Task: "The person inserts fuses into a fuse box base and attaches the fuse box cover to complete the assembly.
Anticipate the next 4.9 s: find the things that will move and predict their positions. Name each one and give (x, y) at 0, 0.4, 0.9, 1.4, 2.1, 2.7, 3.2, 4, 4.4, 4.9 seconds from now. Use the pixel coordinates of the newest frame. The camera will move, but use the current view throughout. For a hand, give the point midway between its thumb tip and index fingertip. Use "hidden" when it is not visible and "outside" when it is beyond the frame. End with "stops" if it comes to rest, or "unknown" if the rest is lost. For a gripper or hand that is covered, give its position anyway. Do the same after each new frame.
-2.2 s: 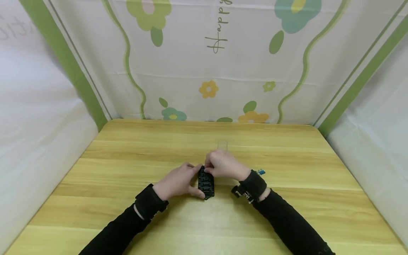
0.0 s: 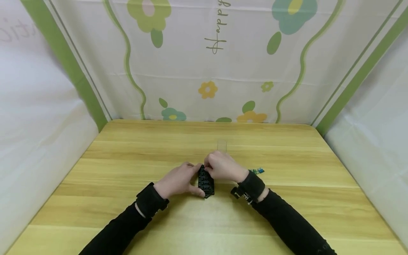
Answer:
right hand: (208, 171) (209, 170) (207, 171) (205, 171) (206, 172) (207, 171) (210, 172) (210, 171) (211, 169) (220, 165)

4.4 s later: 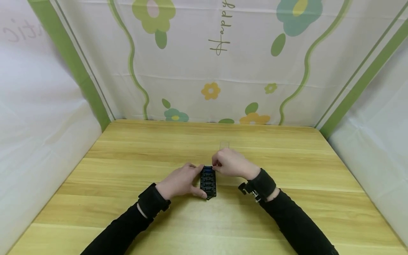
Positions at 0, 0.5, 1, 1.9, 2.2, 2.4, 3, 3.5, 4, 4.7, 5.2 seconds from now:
right hand: (214, 170) (223, 166) (239, 167) (254, 173) (255, 179) (257, 183) stops

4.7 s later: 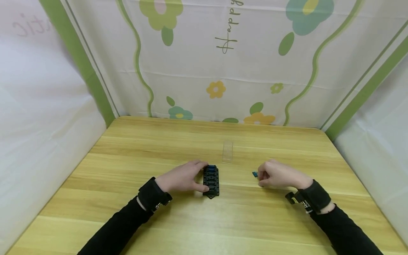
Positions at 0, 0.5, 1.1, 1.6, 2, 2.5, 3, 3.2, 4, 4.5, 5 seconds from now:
orange blade fuse: (260, 186) hidden hidden hidden hidden hidden hidden (257, 175) (255, 172) stops
right hand: (261, 186) (262, 186) (263, 185) (263, 185) (263, 186) (264, 185) (261, 180) (259, 178) (257, 174) stops

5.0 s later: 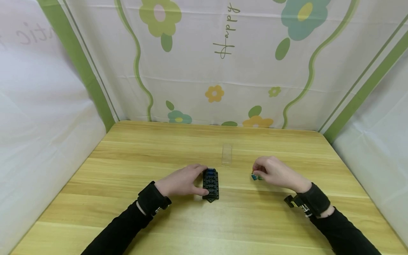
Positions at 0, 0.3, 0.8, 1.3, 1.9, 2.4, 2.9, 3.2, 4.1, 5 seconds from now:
orange blade fuse: (252, 174) (249, 173) (239, 173) (229, 174) (219, 175) (213, 175) (210, 176) stops
right hand: (254, 175) (251, 175) (241, 176) (230, 177) (219, 178) (214, 177) (211, 177) stops

